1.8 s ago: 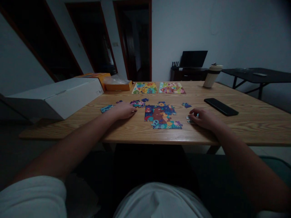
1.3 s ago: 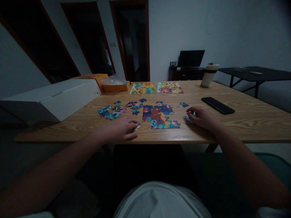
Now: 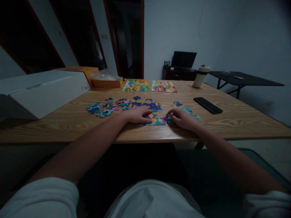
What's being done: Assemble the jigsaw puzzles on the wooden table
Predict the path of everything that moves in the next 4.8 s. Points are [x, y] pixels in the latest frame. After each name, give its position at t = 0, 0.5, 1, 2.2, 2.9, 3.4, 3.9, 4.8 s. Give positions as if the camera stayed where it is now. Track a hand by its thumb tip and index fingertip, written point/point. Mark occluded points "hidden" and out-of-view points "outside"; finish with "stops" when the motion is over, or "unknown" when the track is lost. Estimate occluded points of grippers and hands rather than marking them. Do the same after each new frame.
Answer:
teal edge puzzle piece: [188, 111] [188, 111] [188, 114] [178, 121] stops
left hand: [153, 122]/[153, 112] [163, 129]/[168, 119] [164, 132]/[171, 123] [163, 132]/[170, 123] [142, 171]/[144, 170] [142, 173]/[144, 173] unknown
right hand: [172, 116]/[168, 116] [171, 117]/[170, 117] [185, 121]/[181, 112] [176, 122]/[173, 121] [180, 120]/[177, 115] [181, 118]/[179, 114] [182, 118]/[180, 114] [169, 106]/[166, 103]

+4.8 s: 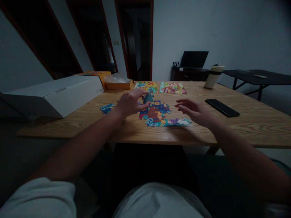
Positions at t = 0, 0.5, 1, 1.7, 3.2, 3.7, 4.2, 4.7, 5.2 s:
light teal patterned puzzle piece: [148, 99] [182, 110] [181, 114] [179, 112] [175, 115] stops
left hand: [148, 104]/[148, 95] [167, 114]/[168, 111] [165, 116]/[165, 115] [166, 112]/[167, 109] [152, 84]/[155, 81] [125, 121]/[126, 112] [108, 115]/[106, 106] [107, 111]/[106, 107] [111, 109]/[111, 105]
right hand: [179, 108]/[176, 105] [181, 111]/[181, 107] [182, 113]/[181, 112] [181, 108]/[180, 107] [176, 118]/[174, 114] [180, 114]/[179, 111] [183, 112]/[182, 110] stops

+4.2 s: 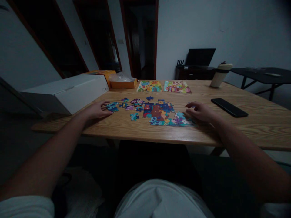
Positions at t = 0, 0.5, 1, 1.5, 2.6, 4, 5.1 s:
teal and blue puzzle piece: [110, 106] [112, 104] [114, 104] [114, 103] [186, 106] [173, 112] [173, 113]
left hand: [113, 113]/[111, 103] [112, 108]/[111, 105] [116, 107]/[116, 103] [116, 107]/[113, 105] [181, 108]/[182, 104] [172, 117]/[174, 114] [174, 118]/[171, 113]

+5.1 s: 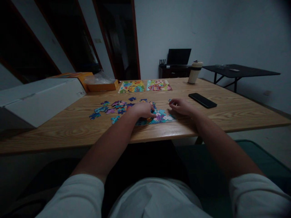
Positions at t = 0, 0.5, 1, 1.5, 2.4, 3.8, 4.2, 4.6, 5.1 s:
turquoise puzzle piece: hidden hidden [182, 107] [182, 107] [171, 108] [166, 113] stops
teal and yellow puzzle piece: hidden hidden hidden [190, 114] hidden [190, 113] [185, 114] [178, 118] [179, 119]
left hand: [157, 117]/[154, 112] [157, 118]/[154, 108] [158, 118]/[155, 112] [161, 120]/[159, 112] [157, 118]/[157, 112] [162, 129]/[159, 115] [147, 111]/[148, 103] [124, 110]/[128, 107] [113, 123]/[115, 116]
right hand: [170, 106]/[169, 106] [162, 109]/[159, 106] [159, 110]/[157, 109] [178, 83]/[176, 86] [174, 111]/[171, 105] [193, 114]/[191, 108] [187, 117]/[185, 111] [181, 122]/[177, 117] [181, 122]/[179, 116]

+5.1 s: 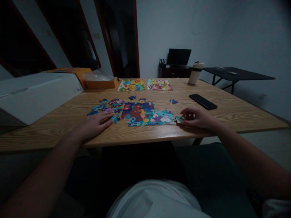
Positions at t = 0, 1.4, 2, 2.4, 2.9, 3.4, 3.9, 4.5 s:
teal puzzle piece with dark markings: [115, 119] [114, 119] [115, 122] [139, 109] [170, 108] [174, 112] stops
left hand: [112, 122]/[114, 115] [114, 124]/[115, 116] [115, 122]/[115, 115] [135, 113]/[136, 101] [150, 117]/[153, 108] [147, 118]/[147, 113] stops
right hand: [181, 123]/[180, 117] [178, 127]/[174, 123] [176, 125]/[173, 123] [167, 111]/[162, 106] [170, 104]/[167, 105] [175, 110]/[173, 110] [176, 108]/[174, 110] [173, 112]/[173, 112]

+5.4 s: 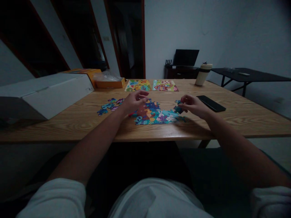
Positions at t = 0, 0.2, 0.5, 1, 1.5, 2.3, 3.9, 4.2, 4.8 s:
teal puzzle piece with dark markings: [179, 108] [160, 105] [147, 109] [147, 112] [156, 101] [162, 107] [163, 109] stops
left hand: [148, 99]/[149, 95] [154, 108]/[154, 105] [145, 109]/[144, 107] [144, 114]/[146, 109] [146, 106]/[148, 103] [159, 110]/[161, 108] [128, 101]/[128, 96] [121, 104]/[120, 97] [122, 97]/[121, 97]
right hand: [178, 105]/[180, 102] [164, 102]/[165, 98] [149, 108]/[150, 106] [151, 112]/[150, 110] [161, 102]/[157, 94] [165, 106]/[164, 104] [175, 104]/[175, 102] [175, 104]/[175, 102] [172, 102]/[172, 102]

